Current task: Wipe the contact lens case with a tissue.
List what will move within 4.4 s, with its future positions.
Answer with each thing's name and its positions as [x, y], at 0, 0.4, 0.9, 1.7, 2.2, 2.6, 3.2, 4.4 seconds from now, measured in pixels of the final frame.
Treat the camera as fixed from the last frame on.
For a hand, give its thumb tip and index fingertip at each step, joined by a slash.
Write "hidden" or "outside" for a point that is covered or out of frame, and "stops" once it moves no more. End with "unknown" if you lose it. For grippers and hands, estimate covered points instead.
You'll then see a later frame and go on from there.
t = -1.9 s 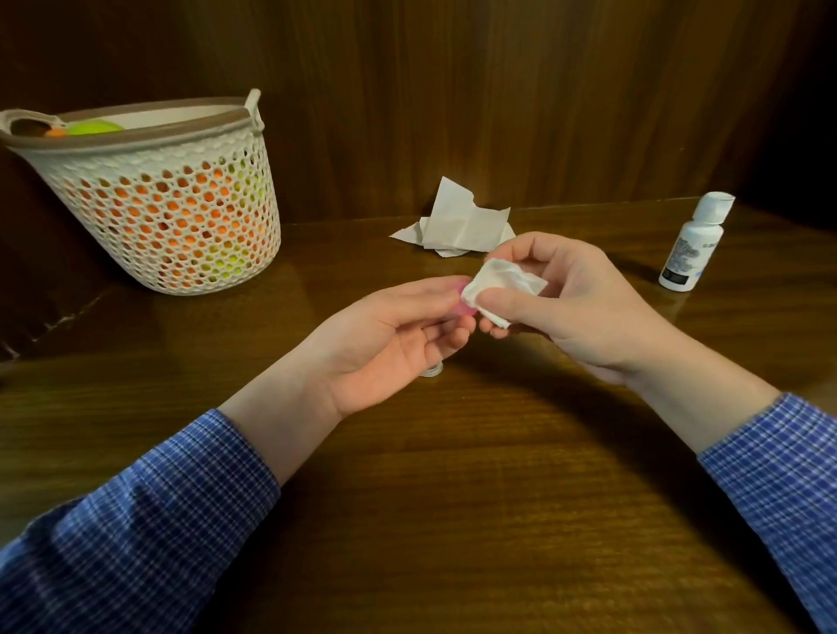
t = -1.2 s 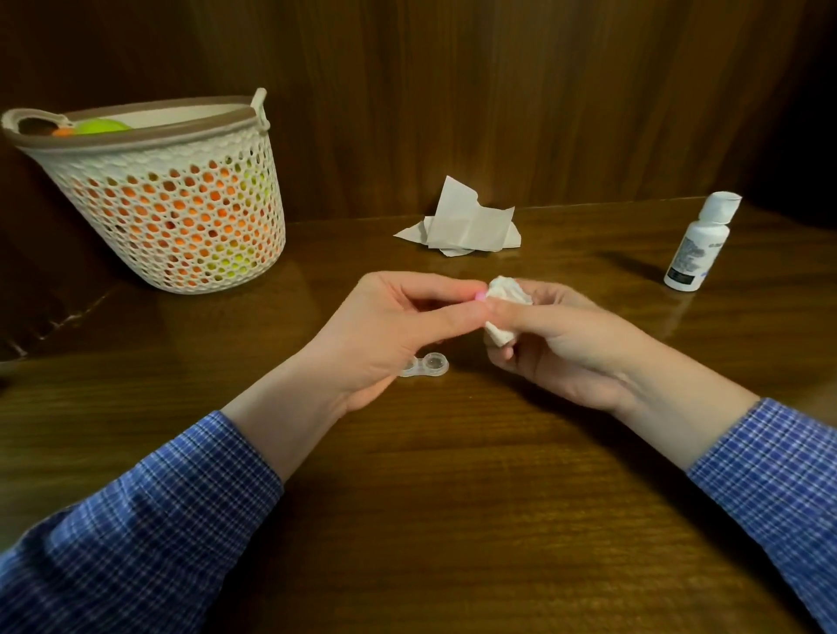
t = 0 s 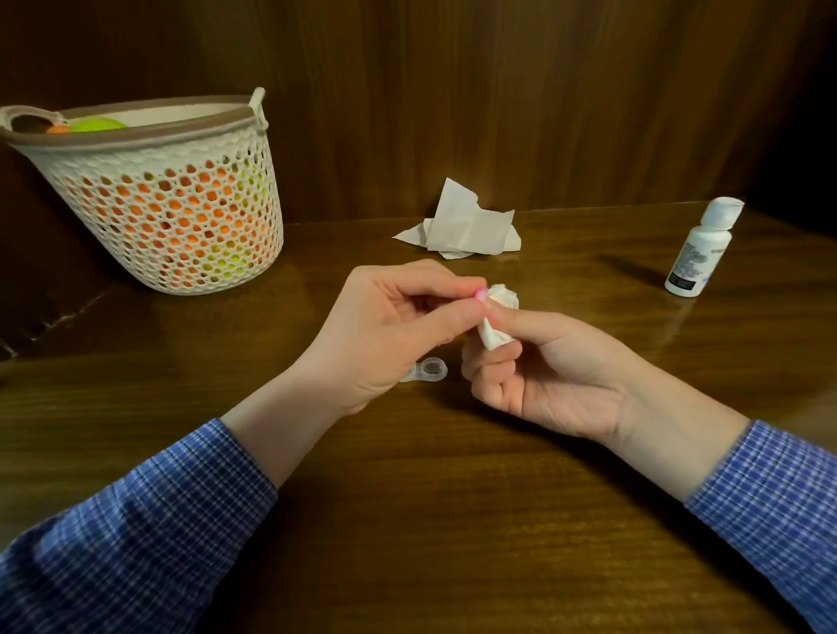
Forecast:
crumpled white tissue: [497, 315] [507, 315] [504, 328] [506, 323] [508, 306] [507, 326] [500, 296] [537, 299]
pink lens case cap: [481, 297] [475, 315] [469, 341] [469, 334] [480, 302] [476, 334] [467, 294] [465, 301]
left hand: [471, 309]/[485, 285] [461, 295]/[478, 329] [474, 324]/[483, 353] [470, 318]/[486, 338] [465, 324]/[485, 303] [471, 331]/[483, 332] [464, 304]/[471, 286] [456, 298]/[468, 277]
right hand: [478, 306]/[445, 305] [478, 315]/[474, 314] [470, 339]/[467, 329] [472, 334]/[475, 326] [480, 307]/[471, 304] [468, 339]/[479, 330] [473, 300]/[469, 292] [520, 309]/[508, 276]

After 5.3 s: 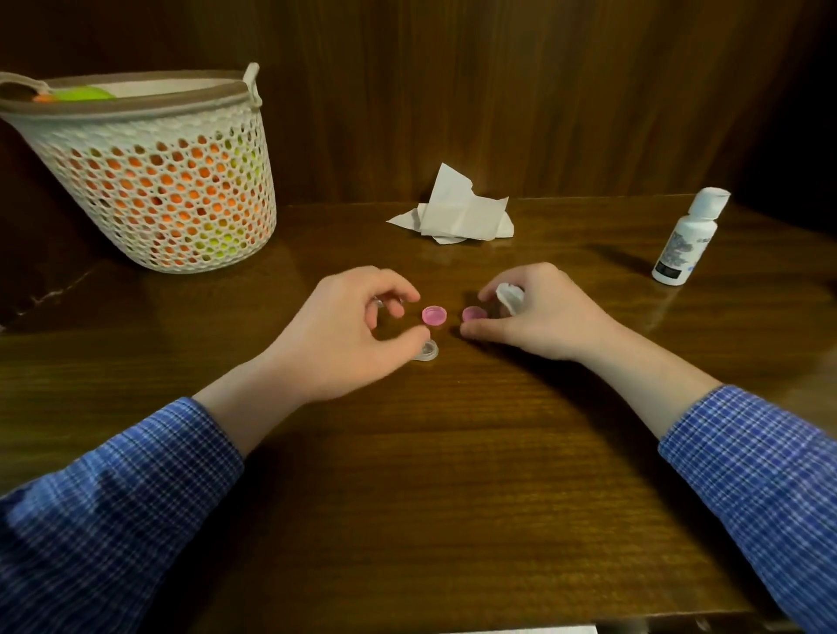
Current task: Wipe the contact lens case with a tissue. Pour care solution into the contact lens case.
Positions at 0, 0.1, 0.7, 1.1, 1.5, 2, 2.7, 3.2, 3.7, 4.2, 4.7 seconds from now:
crumpled white tissue: [510, 298] [526, 275] [394, 231] [400, 237] stops
clear two-well contact lens case: [425, 352] [425, 352] [411, 343] [436, 348] [476, 358] [469, 354] hidden hidden hidden hidden [441, 353]
white care solution bottle: [689, 239] [689, 239] [689, 239] [689, 239] [689, 239] [673, 236] [483, 363] [504, 391] [513, 392] [505, 382] [460, 328]
left hand: [426, 329]/[425, 294] [433, 354]/[433, 292] [425, 357]/[428, 294] [444, 360]/[450, 302] [472, 365]/[484, 310] [464, 358]/[475, 309] [422, 267]/[454, 260] [451, 297]/[489, 300] [464, 300]/[463, 358] [452, 284]/[496, 303] [396, 246]/[429, 267]
right hand: [454, 321]/[478, 304] [467, 286]/[490, 278] [403, 217]/[417, 207] [466, 240]/[463, 239] [702, 248]/[736, 232] [645, 244]/[674, 226] [448, 299]/[427, 310] [466, 293]/[439, 354] [469, 291]/[458, 362] [477, 285]/[446, 352] [450, 324]/[437, 337]

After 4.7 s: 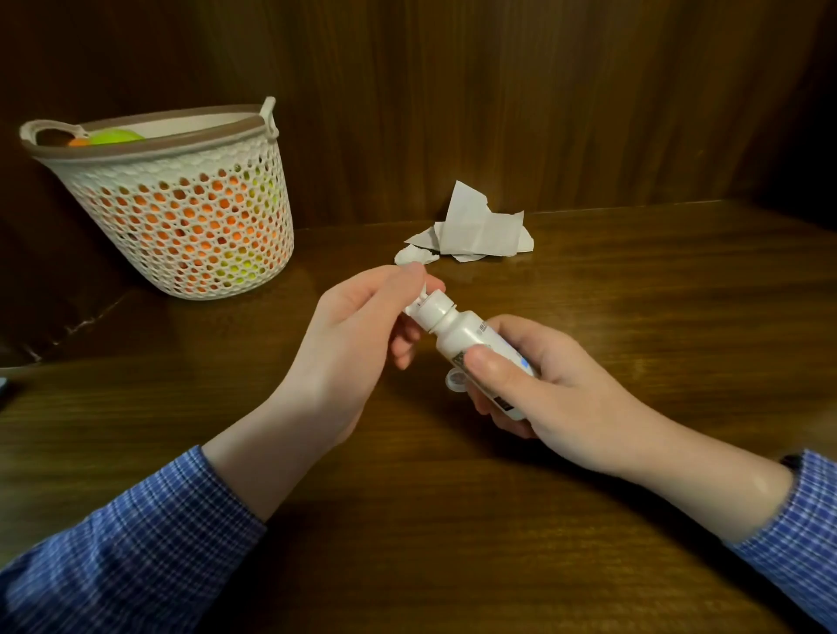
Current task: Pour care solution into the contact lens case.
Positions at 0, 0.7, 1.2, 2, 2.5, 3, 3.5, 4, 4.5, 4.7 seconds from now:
clear two-well contact lens case: [456, 380] [456, 380] [456, 380] [473, 380] stops
white care solution bottle: [476, 353] [528, 307] [558, 295] [526, 301] [521, 308] stops
left hand: [409, 271]/[443, 290] [496, 360]/[500, 341] [481, 347]/[485, 340] [473, 392]/[477, 369] [471, 394]/[478, 373] [466, 388]/[476, 373] stops
right hand: [464, 351]/[452, 363] [543, 269]/[500, 316] [561, 262]/[522, 287] [498, 279]/[504, 311] [491, 291]/[494, 306] [494, 295]/[489, 299] stops

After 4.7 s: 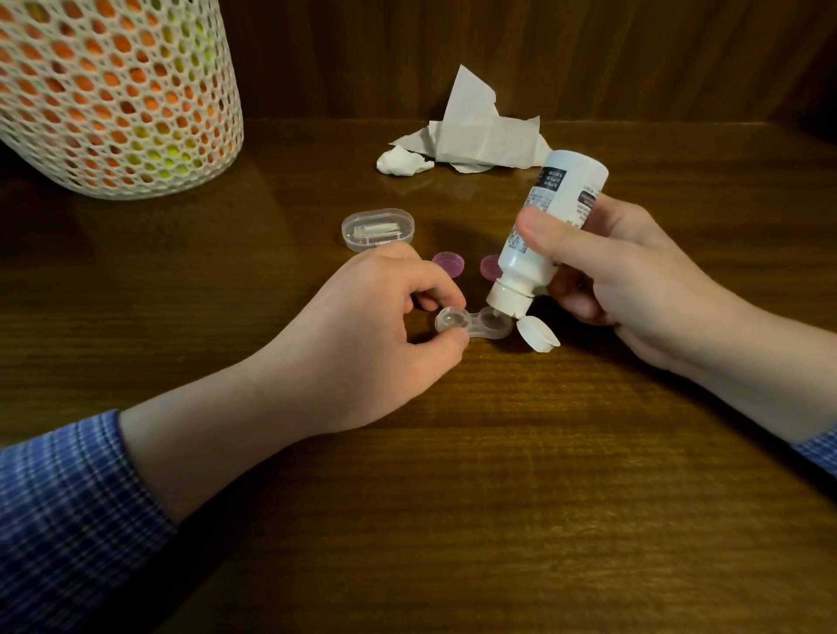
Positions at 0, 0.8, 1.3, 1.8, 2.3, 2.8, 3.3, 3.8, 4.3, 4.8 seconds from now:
white care solution bottle: [549, 231] [556, 219] [555, 221] [554, 221] [553, 220] [582, 197] [560, 220] [551, 227] stops
right hand: [519, 205]/[505, 214] [531, 188]/[519, 212] [532, 189]/[516, 212] [530, 191]/[517, 213] [529, 192]/[514, 210] [579, 141]/[554, 197] [538, 183]/[521, 222] [522, 196]/[511, 214] [522, 186]/[515, 215] [532, 195]/[513, 210]

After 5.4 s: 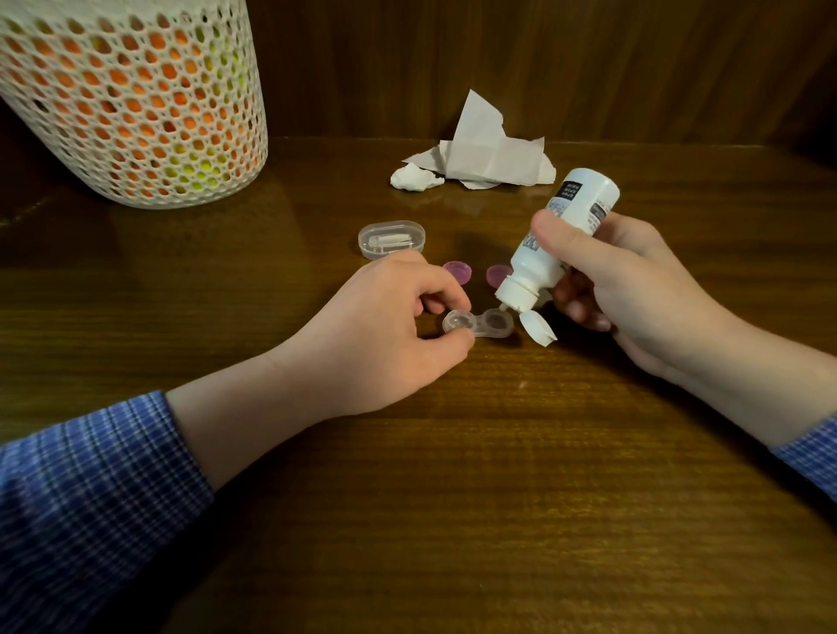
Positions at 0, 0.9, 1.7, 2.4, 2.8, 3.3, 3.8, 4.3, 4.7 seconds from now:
clear two-well contact lens case: [479, 323] [479, 324] [505, 326] stops
white care solution bottle: [560, 237] [607, 208] [621, 206] [578, 243] stops
left hand: [473, 335]/[482, 314] [488, 345]/[477, 322] [507, 346]/[500, 228] [504, 333]/[507, 247] [504, 333]/[506, 255] [503, 332]/[506, 257] stops
right hand: [531, 203]/[521, 231] [611, 161]/[587, 210] [628, 159]/[604, 203] [548, 212]/[544, 246] [546, 218]/[541, 233] [545, 220]/[541, 234] [547, 219]/[540, 228] [548, 217]/[541, 234] [554, 215]/[541, 232]

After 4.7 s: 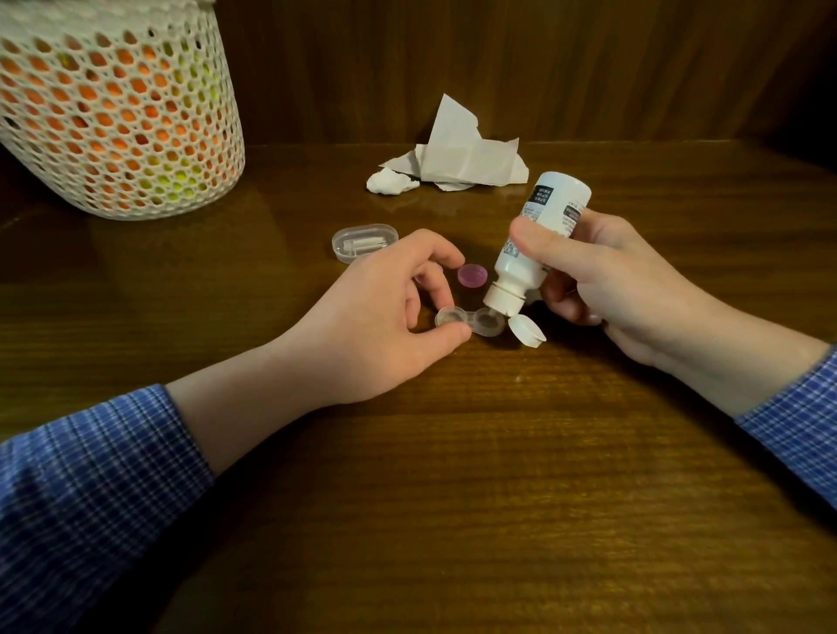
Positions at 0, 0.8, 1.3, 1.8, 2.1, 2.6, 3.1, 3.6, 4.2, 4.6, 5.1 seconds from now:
white care solution bottle: [539, 239] [548, 231] [538, 240] [540, 239] [541, 239] [559, 221] [543, 236] [541, 238] [544, 233] [543, 235] [551, 225]
right hand: [512, 214]/[506, 231] [523, 199]/[522, 237] [509, 216]/[509, 235] [509, 216]/[507, 236] [511, 216]/[508, 232] [541, 180]/[534, 236] [518, 206]/[513, 238] [511, 212]/[512, 241] [516, 208]/[514, 233] [514, 210]/[511, 233] [530, 192]/[522, 241]

